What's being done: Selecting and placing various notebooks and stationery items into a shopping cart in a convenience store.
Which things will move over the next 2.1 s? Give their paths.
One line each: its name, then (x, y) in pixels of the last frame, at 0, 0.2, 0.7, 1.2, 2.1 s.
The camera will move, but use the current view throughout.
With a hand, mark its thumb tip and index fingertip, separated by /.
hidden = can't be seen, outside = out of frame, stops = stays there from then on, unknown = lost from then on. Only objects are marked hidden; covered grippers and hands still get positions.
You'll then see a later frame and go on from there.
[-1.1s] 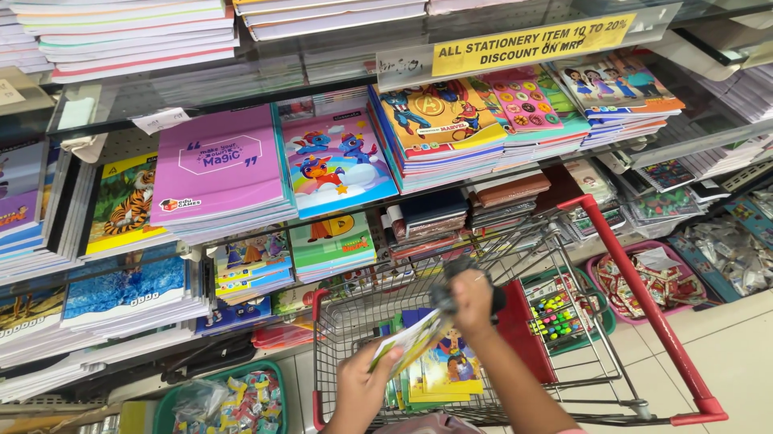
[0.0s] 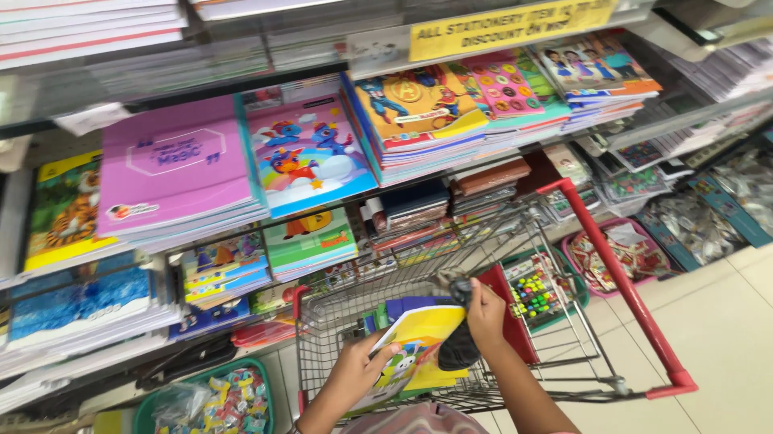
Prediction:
yellow cartoon animal notebook: (408, 352) (430, 350) (512, 360) (484, 330) (358, 246)
black fabric bag: (459, 334) (483, 346) (578, 331) (584, 351) hidden
left hand: (398, 348)/(398, 336) (417, 348)/(417, 335) (515, 353)/(512, 347) (476, 313)/(477, 311) (352, 312)/(330, 282)
right hand: (471, 284)/(465, 289) (521, 299)/(506, 318) (595, 330)/(608, 311) (531, 336)/(530, 323) (405, 267)/(401, 251)

